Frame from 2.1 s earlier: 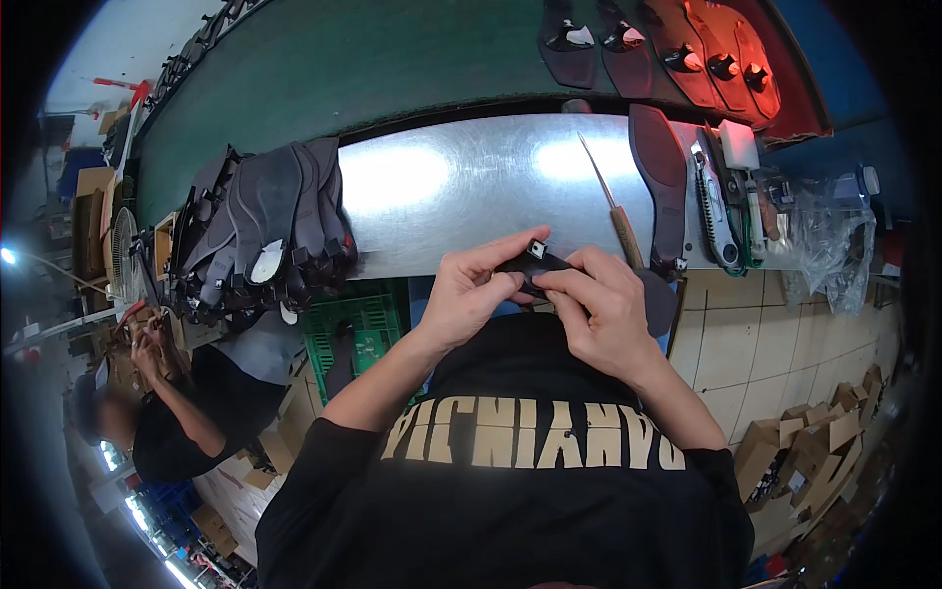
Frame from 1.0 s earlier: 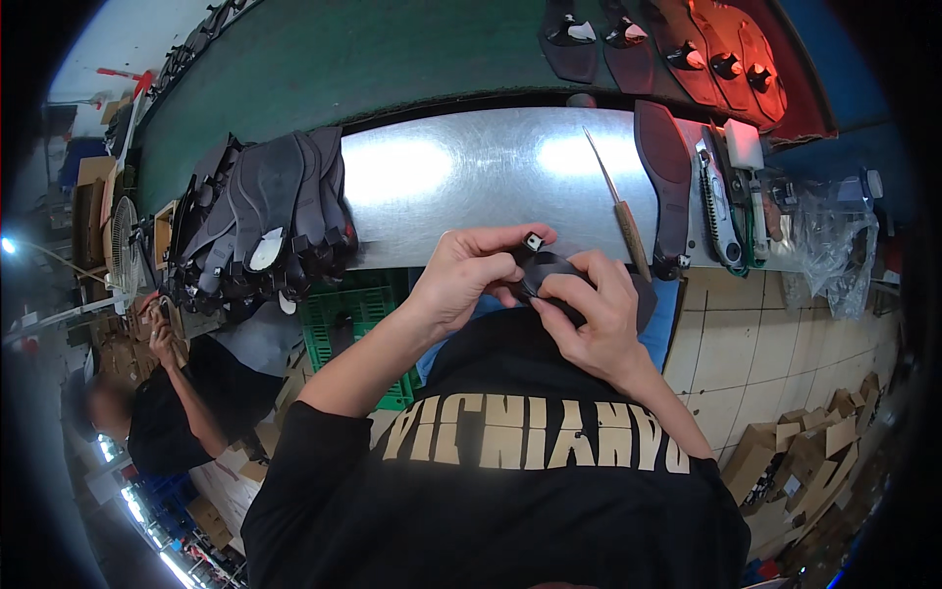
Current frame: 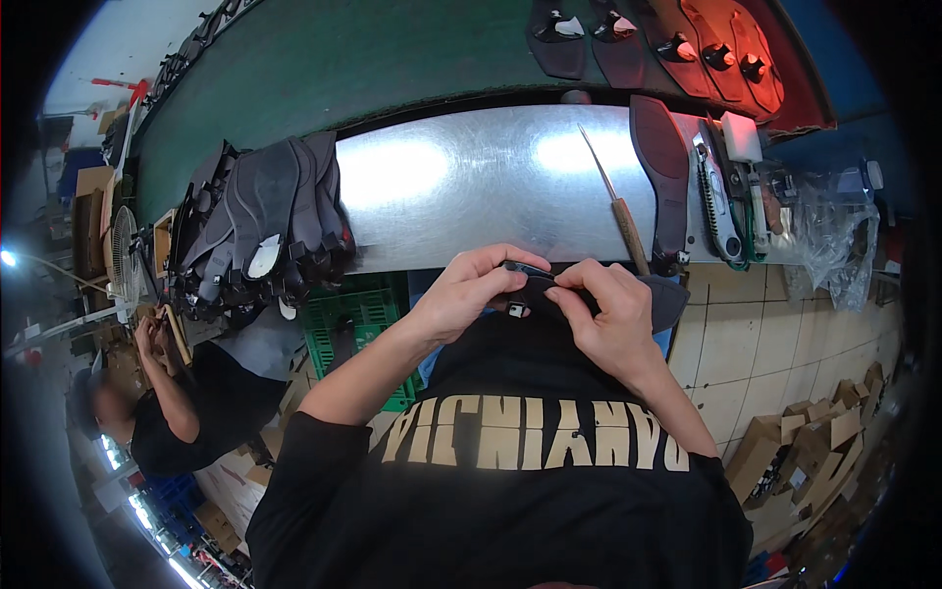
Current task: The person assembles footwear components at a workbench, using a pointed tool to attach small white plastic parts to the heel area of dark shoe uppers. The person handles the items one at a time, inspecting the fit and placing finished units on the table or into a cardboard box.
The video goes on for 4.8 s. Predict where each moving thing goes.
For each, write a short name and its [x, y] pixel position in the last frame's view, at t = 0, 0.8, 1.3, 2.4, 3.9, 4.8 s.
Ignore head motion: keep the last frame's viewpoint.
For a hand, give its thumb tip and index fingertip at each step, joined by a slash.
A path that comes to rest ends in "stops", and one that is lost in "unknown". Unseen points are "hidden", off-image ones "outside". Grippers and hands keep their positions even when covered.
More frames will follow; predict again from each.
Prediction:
wooden-handled awl: [618, 203] [618, 203] [531, 241] [514, 269] [509, 264] [520, 247]
dark shoe sole with heel: [592, 297] [506, 198] [489, 182] [545, 206] [419, 181] [518, 168]
left hand: [519, 276]/[541, 268] [418, 222]/[436, 214] [443, 218]/[465, 216] [437, 201]/[495, 218] [412, 195]/[470, 226] [482, 173]/[550, 194]
right hand: [560, 290]/[570, 286] [601, 200]/[604, 165] [565, 259]/[549, 219] [528, 284]/[521, 247] [531, 284]/[530, 273] [524, 274]/[527, 237]

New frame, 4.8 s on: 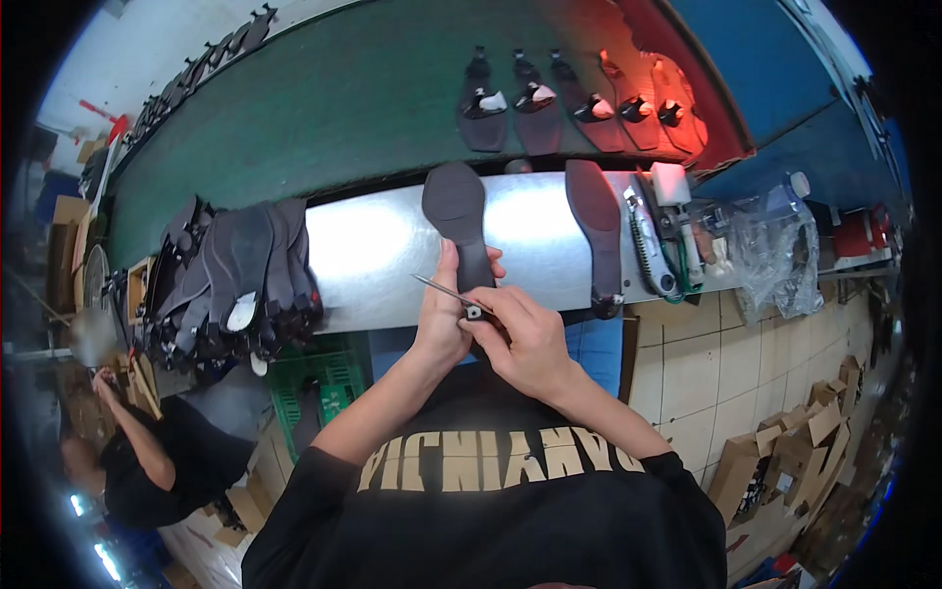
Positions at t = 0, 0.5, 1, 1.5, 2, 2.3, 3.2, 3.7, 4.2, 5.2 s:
wooden-handled awl: [468, 302] [589, 274] [519, 205] [549, 223] [538, 256] stops
dark shoe sole with heel: [464, 236] [600, 223] stops
dark shoe sole: [480, 103] [480, 103] [482, 93] [448, 224] [571, 280] [525, 307] [520, 318] [523, 325] stops
black heel with white patch: [487, 102] [487, 102] [476, 86] [417, 201] [473, 280] [464, 297] [453, 295] [462, 307] [474, 315] [482, 303]
left hand: [435, 241]/[494, 256] [465, 128]/[454, 114] [471, 104]/[464, 89] [416, 215]/[411, 194] [463, 284]/[471, 259] [455, 295]/[459, 265] [458, 311]/[459, 274] [456, 326]/[465, 289] [452, 332]/[476, 305] [468, 318]/[488, 283]
right hand: [473, 326]/[474, 293] [587, 296]/[599, 262] [528, 236]/[525, 219] [548, 245]/[553, 216] [562, 282]/[575, 254] [521, 328]/[530, 278] [519, 333]/[513, 291] [516, 337]/[507, 296] [513, 340]/[502, 299] [503, 347]/[503, 326]

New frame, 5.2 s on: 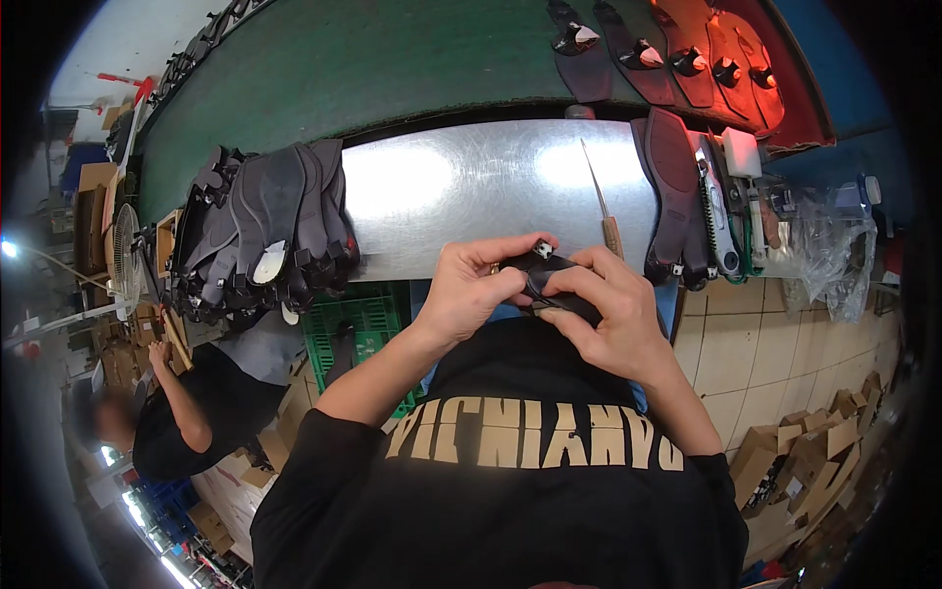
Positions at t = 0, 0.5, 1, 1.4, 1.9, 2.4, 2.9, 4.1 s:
wooden-handled awl: [605, 215] [605, 215] [605, 215] [605, 215] [605, 215] [523, 252] [564, 239] [497, 305]
dark shoe sole: [581, 299] [583, 288] [585, 299] [585, 300] [514, 197] [553, 188] [581, 193] [577, 207]
black heel with white patch: [539, 265] [534, 260] [524, 285] [519, 291] [422, 253] [489, 255] [508, 263] [482, 255]
left hand: [519, 276]/[544, 238] [513, 261]/[541, 221] [521, 275]/[544, 260] [532, 277]/[540, 273] [420, 227]/[436, 210] [473, 224]/[499, 217] [495, 213]/[512, 228] [416, 196]/[486, 224]
right hand: [555, 312]/[558, 290] [555, 308]/[559, 289] [566, 292]/[578, 287] [559, 292]/[570, 282] [616, 204]/[621, 166] [557, 283]/[549, 238] [567, 268]/[554, 241] [534, 311]/[530, 301]

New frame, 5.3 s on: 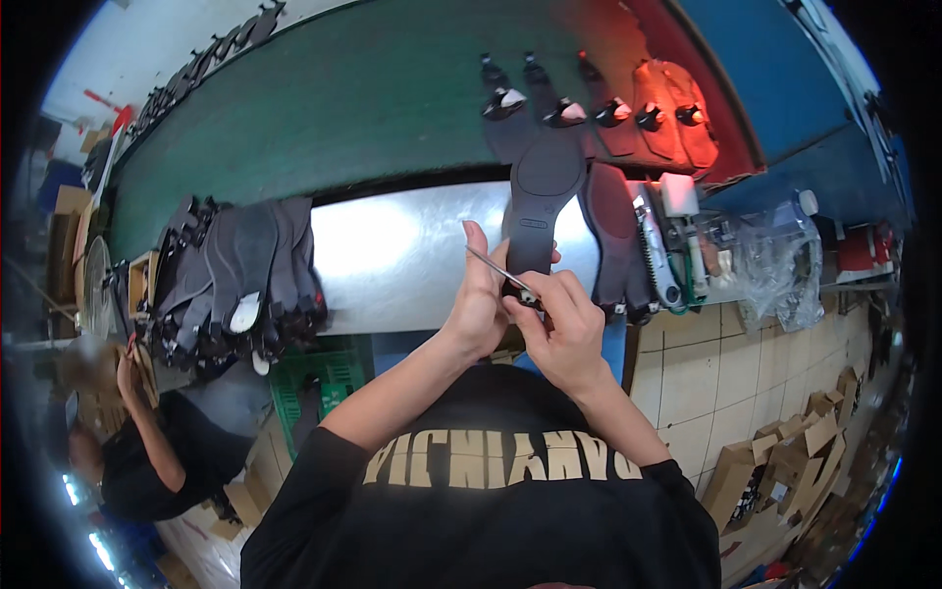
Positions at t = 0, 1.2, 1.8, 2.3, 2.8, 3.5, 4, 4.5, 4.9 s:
wooden-handled awl: [518, 283] [555, 238] [555, 261] stops
dark shoe sole: [539, 206] [630, 225] stops
black heel with white patch: [527, 293] [644, 305] stops
dark shoe sole: [505, 110] [516, 115] [558, 305] [539, 336] [541, 338] [542, 338] [550, 350] [555, 351] [550, 344]
black heel with white patch: [508, 102] [514, 97] [501, 305] [483, 313] [481, 312] [482, 313] [484, 332] [492, 339] [498, 321]
left hand: [457, 222]/[547, 246] [505, 120]/[494, 100] [479, 305]/[488, 278] [472, 325]/[475, 290] [475, 328]/[480, 294] [476, 332]/[482, 297] [470, 346]/[487, 313] [472, 345]/[497, 315] [476, 327]/[500, 297]
right hand: [516, 303]/[527, 280] [567, 248]/[574, 221] [544, 346]/[579, 325] [530, 360]/[537, 312] [532, 357]/[535, 314] [533, 357]/[533, 314] [527, 365]/[523, 325] [524, 361]/[522, 321] [521, 349]/[518, 334]

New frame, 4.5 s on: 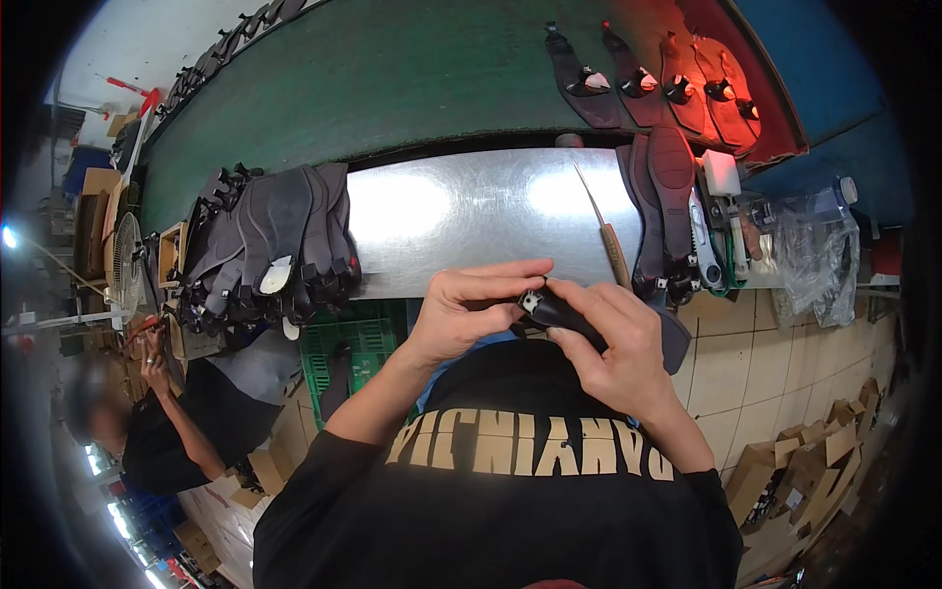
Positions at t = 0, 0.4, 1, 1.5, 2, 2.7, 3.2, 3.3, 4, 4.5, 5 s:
wooden-handled awl: [605, 225] [605, 225] [605, 225] [605, 225] [605, 225] [605, 225] [590, 214] [562, 255] [534, 253] [517, 290] [512, 288]
dark shoe sole: [596, 321] [591, 314] [578, 314] [573, 313] [584, 314] [520, 257] [490, 201] [506, 187] [549, 182] [560, 226] [557, 249]
black heel with white patch: [531, 305] [538, 287] [532, 281] [520, 295] [515, 309] [431, 279] [461, 260] [478, 257] [487, 277] [479, 280] [460, 278]
left hand: [510, 312]/[537, 280] [515, 293]/[540, 263] [515, 292]/[539, 265] [510, 270]/[536, 253] [520, 292]/[539, 287] [442, 245]/[448, 248] [448, 235]/[466, 226] [467, 225]/[482, 225] [478, 232]/[491, 238] [428, 224]/[490, 251] [383, 225]/[483, 252]
right hand: [564, 330]/[564, 286] [561, 318]/[558, 302] [547, 331]/[551, 309] [551, 322]/[554, 301] [553, 310]/[565, 304] [562, 249]/[565, 221] [592, 237]/[586, 212] [563, 262]/[554, 228] [540, 273]/[530, 249] [526, 303]/[515, 271] [530, 303]/[520, 290]

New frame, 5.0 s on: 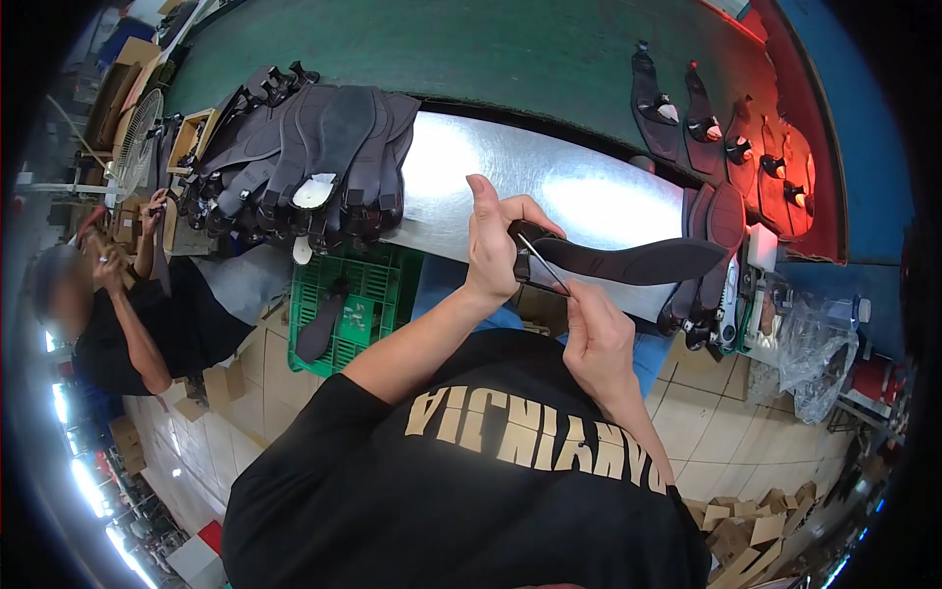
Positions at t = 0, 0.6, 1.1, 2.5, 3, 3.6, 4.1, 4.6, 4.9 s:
wooden-handled awl: [559, 283] [573, 270] [555, 285] [734, 252] [745, 263] [694, 483] [610, 438] [673, 436] [737, 325]
dark shoe sole: [626, 264] [532, 165] [566, 179] [711, 244] [706, 236] [725, 452] [610, 417] hidden hidden
black heel with white patch: [523, 258] [538, 273] [534, 276] [683, 318] [668, 329] hidden hidden hidden hidden
stack of dark heeled soles: [701, 287] [701, 287] [701, 287] [719, 251] [737, 240] [734, 460] [615, 423] hidden hidden
left hand: [465, 176]/[549, 240] [530, 192]/[558, 225] [519, 180]/[569, 236] [709, 230]/[694, 240] [703, 248]/[705, 239] [706, 295]/[712, 275] [634, 247]/[633, 239] [583, 164]/[582, 154] [621, 105]/[605, 77]
right hand: [573, 303]/[569, 288] [589, 290]/[590, 285] [563, 308]/[571, 310] [731, 274]/[731, 266] [716, 275]/[731, 249] [708, 457]/[714, 456] [606, 424]/[603, 430] [661, 437]/[671, 432] [720, 353]/[744, 331]

